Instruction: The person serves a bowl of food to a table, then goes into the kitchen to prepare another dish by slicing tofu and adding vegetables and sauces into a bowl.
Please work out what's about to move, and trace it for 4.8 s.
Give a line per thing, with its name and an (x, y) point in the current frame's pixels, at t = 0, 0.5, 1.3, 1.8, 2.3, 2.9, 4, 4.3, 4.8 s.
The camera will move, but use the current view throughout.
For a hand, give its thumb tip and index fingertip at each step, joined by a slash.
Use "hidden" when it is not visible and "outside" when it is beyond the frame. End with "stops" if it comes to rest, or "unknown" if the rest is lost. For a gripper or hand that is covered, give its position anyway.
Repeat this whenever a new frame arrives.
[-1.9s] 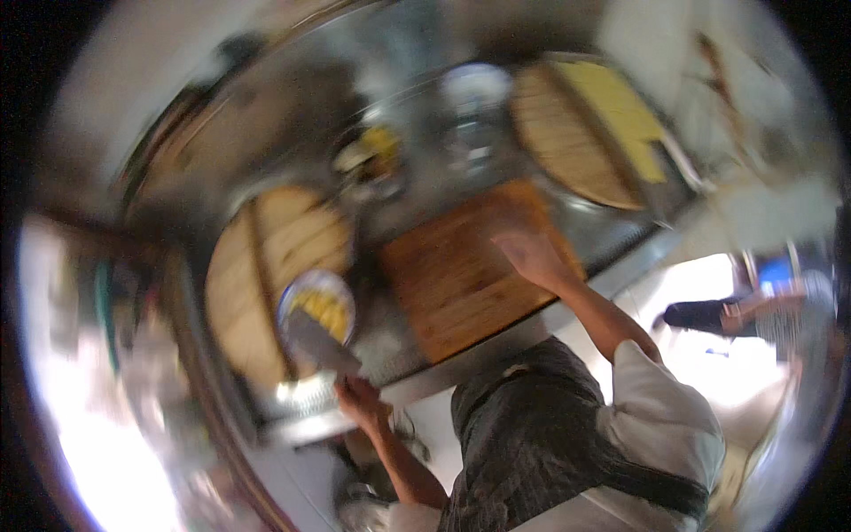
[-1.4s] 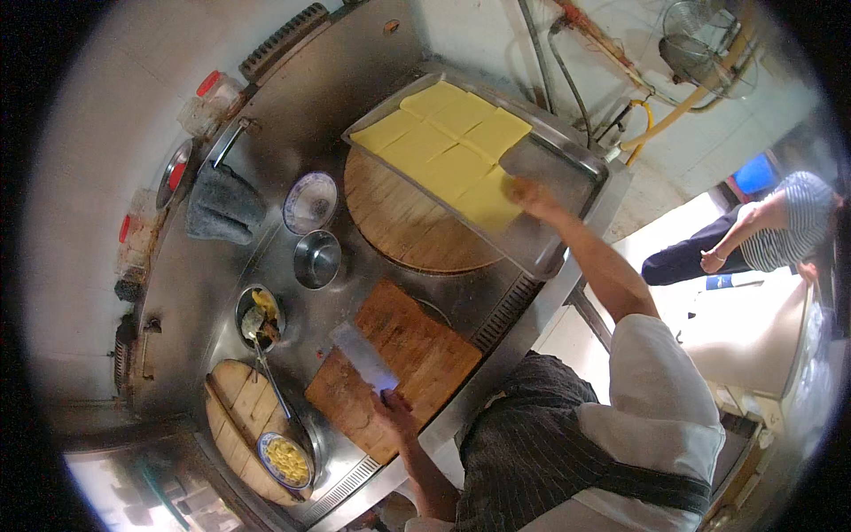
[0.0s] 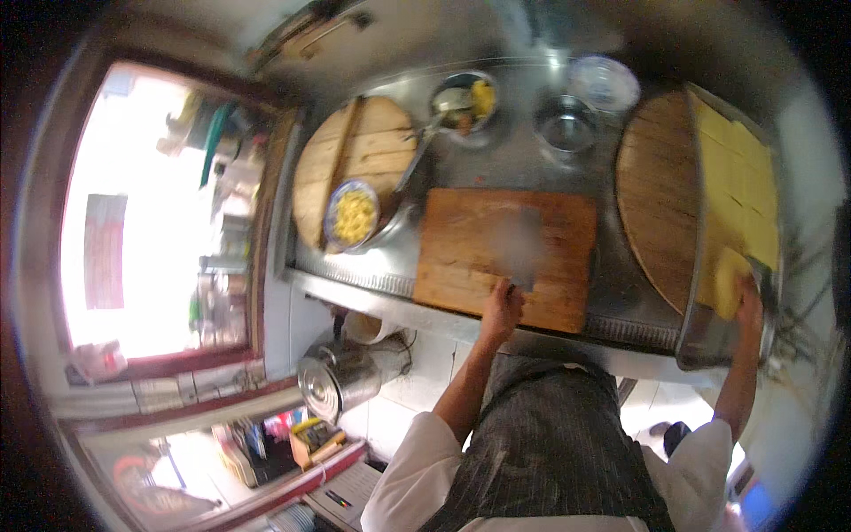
steel cleaver: (520, 250) (503, 250) (524, 254) (527, 251) (514, 248) (511, 253) (491, 253) (517, 248) (525, 252)
yellow tofu slab: (730, 282) (757, 273) (553, 260) (553, 259) (747, 283) (717, 274) stops
cut portion of yellow tofu: hidden hidden hidden hidden (747, 246) (752, 235) (528, 257) stops
left hand: (517, 286)/(519, 295) (494, 292)/(493, 296) (519, 293)/(513, 285) (524, 289)/(517, 291) (511, 285)/(505, 279) (506, 289)/(503, 285) (484, 292)/(481, 295) (511, 288)/(507, 290) (521, 293)/(514, 294)
right hand: (744, 285)/(741, 274) (779, 276)/(783, 257) (566, 259)/(568, 255) (560, 261)/(559, 252) (747, 289)/(752, 264) (737, 259)/(750, 249) (534, 255)/(528, 228) (535, 263)/(532, 248) (535, 261)/(530, 249)

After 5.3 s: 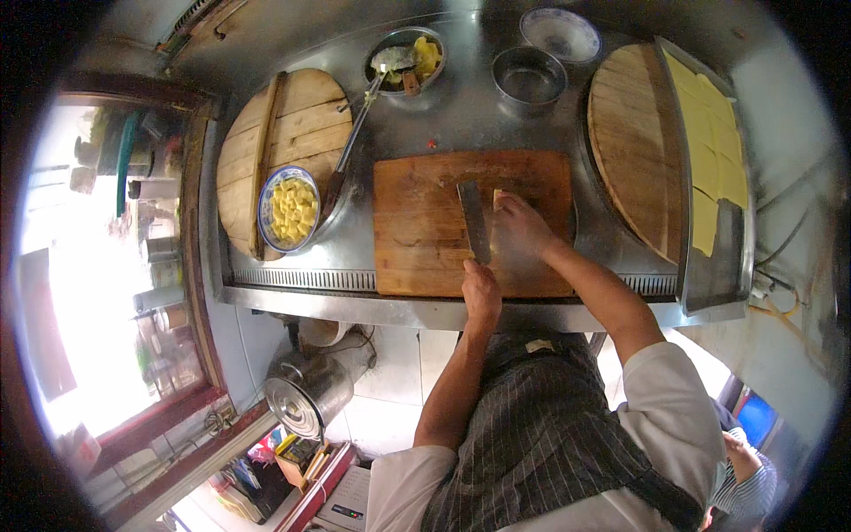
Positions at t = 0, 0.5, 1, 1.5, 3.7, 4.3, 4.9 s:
steel cleaver: (475, 223) (414, 225) (436, 218) (435, 214) (480, 250) (480, 248) (489, 253)
cut portion of yellow tofu: (497, 213) (486, 205) (482, 214) (475, 217) stops
left hand: (484, 267)/(481, 272) (437, 267)/(436, 277) (419, 249)/(416, 239) (420, 249)/(417, 243) (450, 280)/(446, 275) (453, 285)/(451, 276) (462, 289)/(457, 284)
right hand: (504, 227)/(498, 213) (480, 219)/(497, 198) (490, 232)/(493, 210) (470, 226)/(473, 213) (498, 263)/(495, 248) (504, 263)/(499, 245) (507, 265)/(504, 249)

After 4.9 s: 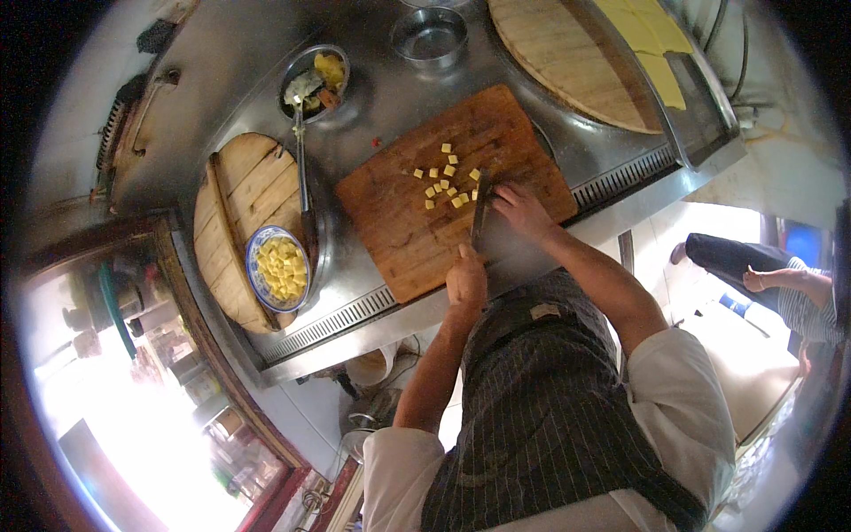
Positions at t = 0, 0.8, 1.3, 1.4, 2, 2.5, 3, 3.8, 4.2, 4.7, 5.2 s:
steel cleaver: (480, 210) (457, 235) (380, 204) (387, 198) (390, 218) (250, 323) (264, 336) (422, 228) hidden hidden hidden
blue-and-white bowl of yellow tofu cubes: (278, 269) (278, 269) (278, 269) (278, 269) (278, 269) (278, 269) (278, 269) (291, 293) (467, 498) (620, 500) (678, 506)
cut portion of yellow tofu: (448, 182) (445, 177) (441, 190) (445, 193) (400, 211) (277, 266) hidden hidden hidden hidden hidden
left hand: (474, 258)/(467, 256) (437, 260)/(436, 252) (390, 238)/(390, 244) (392, 231)/(393, 233) (411, 266)/(419, 269) (290, 333)/(294, 333) (307, 346)/(312, 354) (410, 292)/(395, 285) (493, 492)/(483, 475) (637, 483)/(630, 483) (686, 494)/(683, 492)
right hand: (504, 215)/(493, 201) (482, 195)/(468, 194) (452, 190)/(440, 175) (460, 195)/(451, 176) (378, 223)/(378, 205) (286, 263)/(279, 246) (296, 268)/(279, 254) (321, 275)/(309, 254) (466, 480)/(445, 478) (585, 491)/(585, 484) (630, 527)/(631, 526)

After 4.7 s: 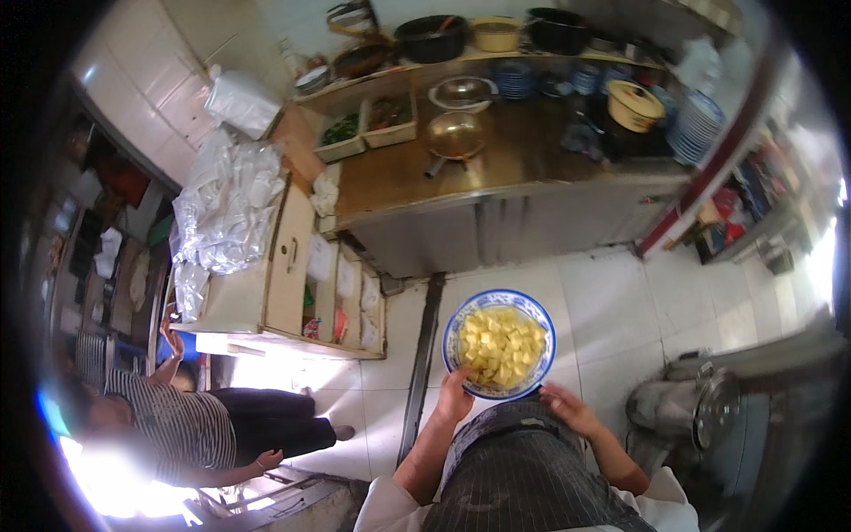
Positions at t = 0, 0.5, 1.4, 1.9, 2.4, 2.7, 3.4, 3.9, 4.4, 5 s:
blue-and-white bowl of yellow tofu cubes: (499, 344) (359, 202) (342, 153) (334, 140) (320, 122) (315, 119) (318, 120) (325, 121) stops
small metal spoon: hidden (305, 75) (312, 81) (322, 79) (331, 96) (337, 107) (311, 109) stops
short sauce ladle: hidden hidden hidden hidden hidden hidden hidden (350, 44) (328, 42) (308, 72)
left hand: (467, 370)/(475, 354) (348, 233)/(354, 224) (329, 180)/(332, 178) (322, 164)/(325, 165) (309, 143)/(313, 144) (303, 139)/(308, 140) (305, 138)/(310, 139) (311, 141)/(319, 140) (314, 142)/(322, 140) (312, 137)/(319, 133)
right hand: (557, 404)/(550, 392) (455, 186)/(451, 181) (324, 76)/(326, 82) (333, 64)/(333, 73) (334, 74)/(335, 81) (331, 86)/(328, 86) (348, 75)/(350, 72) (363, 45)/(366, 44) (342, 36)/(347, 35) (332, 71)/(335, 72)

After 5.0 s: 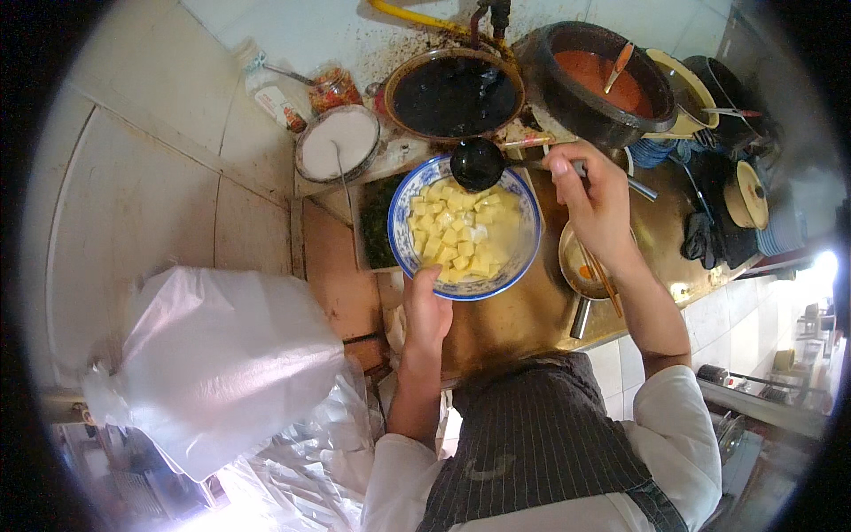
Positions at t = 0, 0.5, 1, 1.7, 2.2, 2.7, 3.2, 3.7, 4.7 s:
blue-and-white bowl of yellow tofu cubes: (465, 226) (461, 222) (453, 221) (483, 208) (496, 191) (487, 191) (472, 221) (363, 311) (360, 298)
short sauce ladle: (505, 164) (511, 122) (296, 108) stops
long metal ladle: (718, 110) (718, 110) (718, 110) (549, 78) (564, 145) (560, 224) (618, 32) (610, 65) hidden
red-handled tongs: (275, 322) (275, 322) (275, 322) (275, 322) (275, 322) (275, 322) (275, 322) (275, 322) (209, 227)
left hand: (435, 268)/(431, 240) (435, 265)/(430, 241) (420, 265)/(422, 239) (436, 244)/(443, 227) (445, 230)/(462, 210) (436, 228)/(456, 208) (414, 262)/(437, 241) (334, 333)/(349, 317) (347, 331)/(357, 321)
right hand: (554, 165)/(553, 163) (543, 121)/(534, 122) (647, 109)/(647, 108) (587, 49)/(574, 63) (681, 80)/(666, 107) (637, 300)/(635, 288) (664, 29)/(648, 37) (580, 136)/(579, 127) (354, 189)/(370, 177)

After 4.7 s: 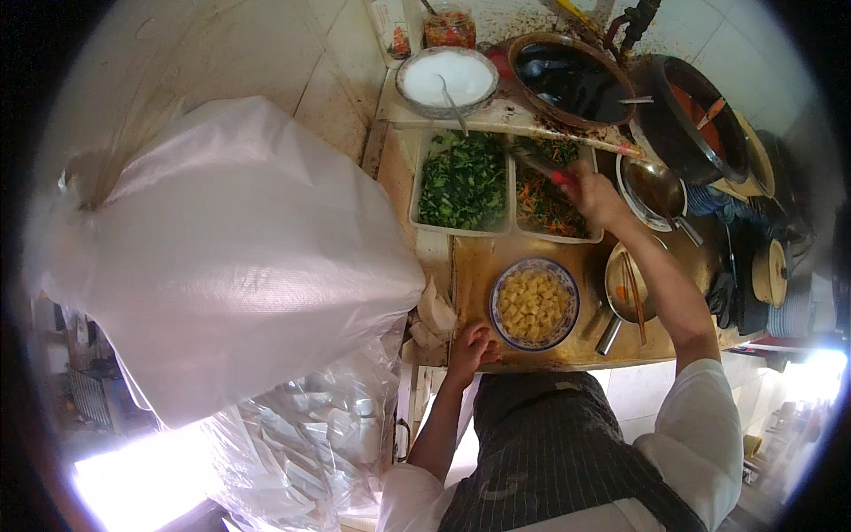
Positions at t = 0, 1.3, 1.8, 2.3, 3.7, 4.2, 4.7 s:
red-handled tongs: (545, 166) (501, 148) (504, 157) (517, 180) (645, 303) (660, 291) (540, 210)
first bunch of chopped greens: hidden hidden hidden (453, 166) (537, 271) stops
left hand: (486, 332)/(484, 321) (490, 332)/(491, 326) (486, 331)/(489, 325) (489, 330)/(492, 330) (498, 320)/(498, 317) (501, 328)/(504, 328) (502, 331)/(504, 329)
right hand: (562, 185)/(573, 179) (495, 161)/(512, 160) (508, 175)/(513, 171) (516, 190)/(532, 188) (608, 301)/(620, 286) (603, 276)/(610, 262) (517, 197)/(529, 197)

